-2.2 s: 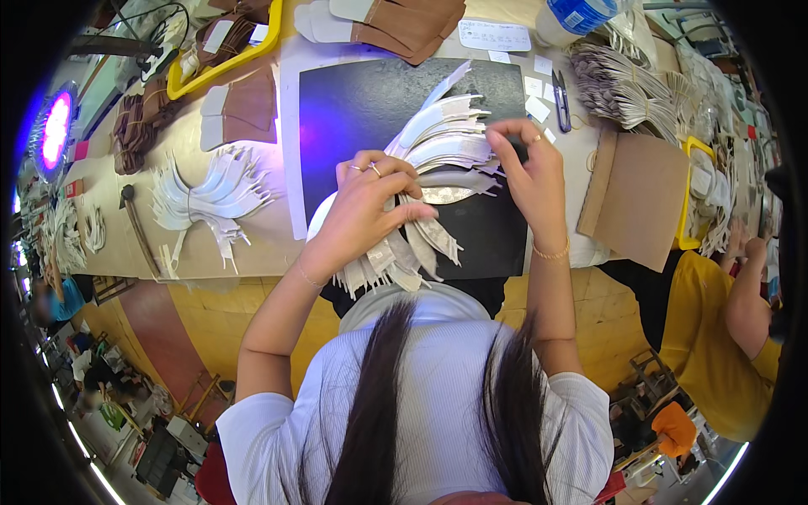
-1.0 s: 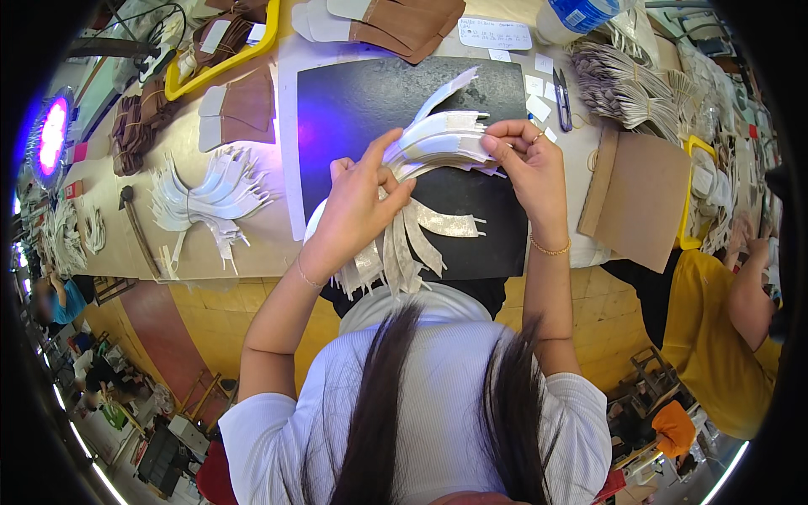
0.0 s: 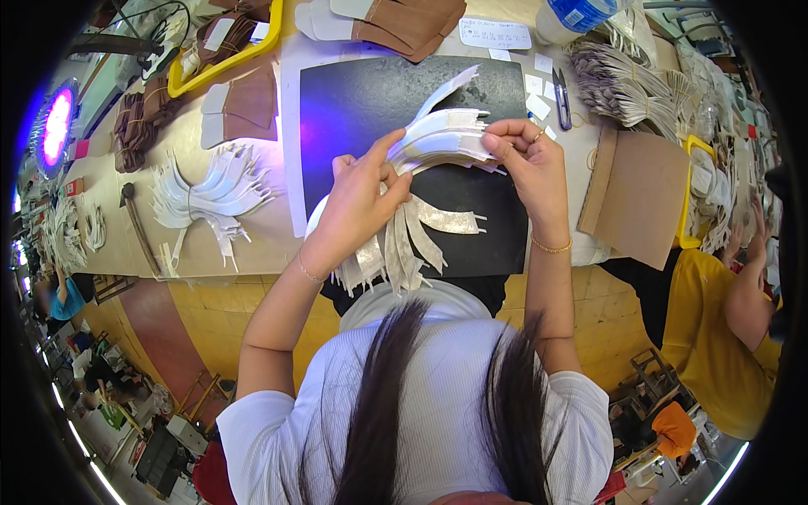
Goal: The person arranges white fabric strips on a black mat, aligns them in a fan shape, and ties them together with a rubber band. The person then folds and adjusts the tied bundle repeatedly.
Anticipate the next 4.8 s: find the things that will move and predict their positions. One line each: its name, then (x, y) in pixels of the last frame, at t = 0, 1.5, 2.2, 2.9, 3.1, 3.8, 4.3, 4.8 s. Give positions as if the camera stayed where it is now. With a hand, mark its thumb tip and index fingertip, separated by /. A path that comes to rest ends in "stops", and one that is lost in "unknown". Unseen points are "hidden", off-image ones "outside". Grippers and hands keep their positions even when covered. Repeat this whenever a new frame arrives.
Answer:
left hand: (407, 180)/(401, 134) (412, 196)/(408, 180) (403, 204)/(411, 186) (395, 206)/(408, 195) (404, 195)/(405, 194) (418, 185)/(433, 152) (409, 201)/(416, 195) (424, 190)/(415, 186)

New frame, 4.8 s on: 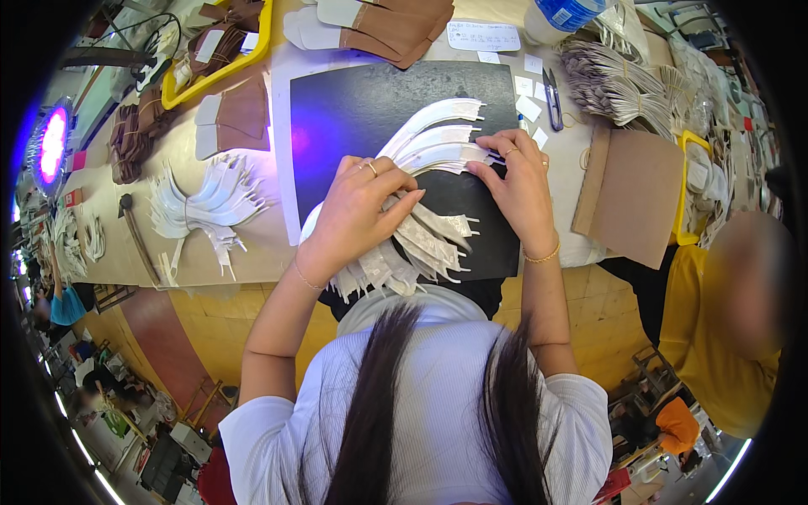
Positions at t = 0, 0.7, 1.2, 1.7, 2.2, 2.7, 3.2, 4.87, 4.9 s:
left hand: (415, 196)/(406, 192) (412, 220)/(408, 209) (410, 216)/(409, 201) (414, 217)/(413, 204) (416, 215)/(413, 202) (422, 214)/(413, 207) (421, 213)/(414, 206) (395, 175)/(391, 171) (394, 169)/(390, 166)
right hand: (473, 165)/(482, 143) (417, 172)/(422, 157) (425, 184)/(427, 172) (430, 167)/(425, 151) (428, 166)/(424, 151) (437, 174)/(436, 160) (441, 165)/(434, 161) (426, 234)/(430, 199) (426, 234)/(430, 204)

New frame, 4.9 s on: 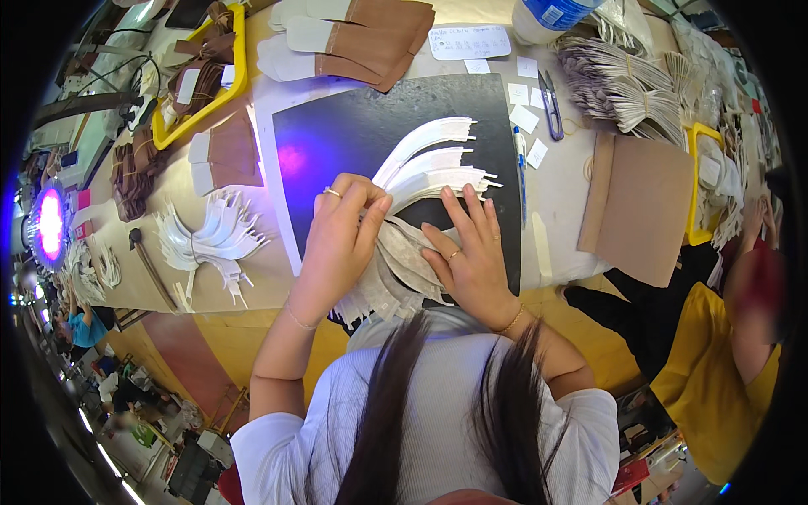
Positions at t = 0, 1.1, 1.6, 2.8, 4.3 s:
left hand: (384, 198)/(380, 193) (408, 181)/(393, 184) (408, 183)/(396, 183) (412, 181)/(397, 181) (406, 182)/(379, 185)

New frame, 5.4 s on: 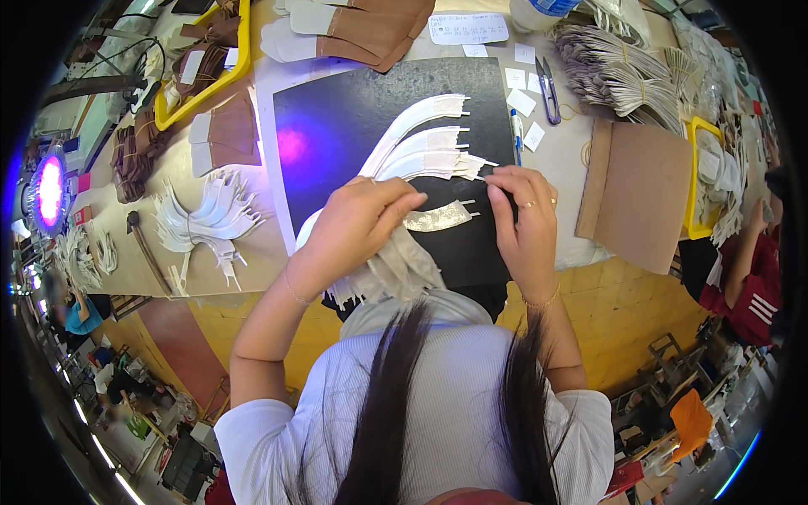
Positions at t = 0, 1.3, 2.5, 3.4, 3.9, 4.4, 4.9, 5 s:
bundle of curved white fabric strips: (381, 193) (376, 195) (377, 197) (378, 200) stops
left hand: (416, 206)/(408, 200) (401, 209)/(407, 183) (396, 219)/(403, 203) (401, 223)/(394, 218) (409, 226)/(403, 207) stops
right hand: (486, 194)/(491, 184) (456, 194)/(459, 183) (490, 190)/(490, 176) (473, 193)/(482, 174) (463, 182)/(465, 172) (419, 190)/(422, 181) (417, 197)/(419, 185) (421, 192)/(423, 182)

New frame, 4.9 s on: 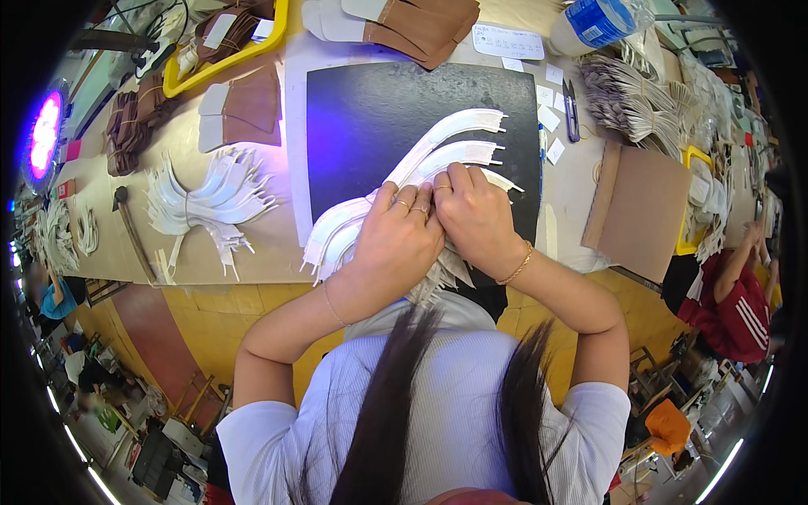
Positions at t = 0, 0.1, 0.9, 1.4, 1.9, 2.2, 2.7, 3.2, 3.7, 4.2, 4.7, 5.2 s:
left hand: (433, 230)/(430, 210) (434, 227)/(430, 209) (439, 232)/(438, 219) (434, 198)/(426, 203) (429, 177)/(419, 183) (431, 176)/(417, 180) (432, 176)/(421, 181) (431, 176)/(420, 183) (424, 177)/(414, 180) (363, 186)/(385, 154) (413, 168)/(380, 136) (389, 204)/(372, 177)
right hand: (442, 196)/(445, 185) (446, 192)/(449, 182) (482, 215)/(492, 212) (465, 228)/(470, 214) (486, 221)/(490, 207) (486, 221)/(490, 207) (486, 217)/(495, 196) (458, 219)/(460, 186) (456, 213)/(452, 175) (511, 171)/(497, 152) (544, 191)/(541, 175) (495, 270)/(491, 269)

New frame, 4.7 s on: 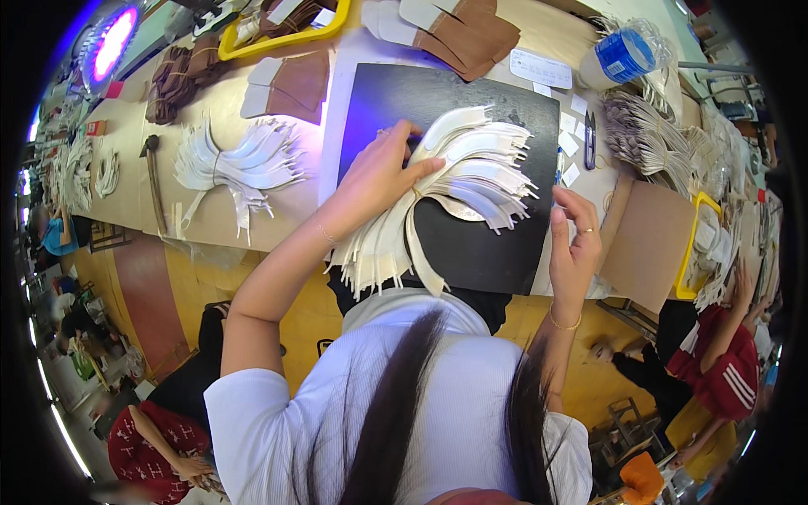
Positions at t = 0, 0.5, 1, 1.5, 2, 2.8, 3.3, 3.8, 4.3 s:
bundle of curved white fabric strips: (420, 187) (425, 188) (434, 164) (431, 164) (436, 165) stops
white face mask: hidden hidden hidden hidden hidden (547, 274) (503, 227) (490, 188) (511, 150)
left hand: (438, 168)/(412, 135) (409, 197)/(398, 171) (424, 169)/(421, 138) (419, 169)/(420, 139) (413, 175)/(418, 141) (506, 280)/(518, 201) (477, 238)/(484, 178) (436, 166)/(435, 115) (492, 225)/(483, 172)
right hand: (555, 207)/(554, 192) (499, 277)/(495, 277) (482, 333)/(483, 341) (488, 325)/(491, 327) (491, 327)/(490, 334) (539, 225)/(540, 217) (568, 151)/(574, 164) (593, 157)/(598, 121) (480, 185)/(490, 186)

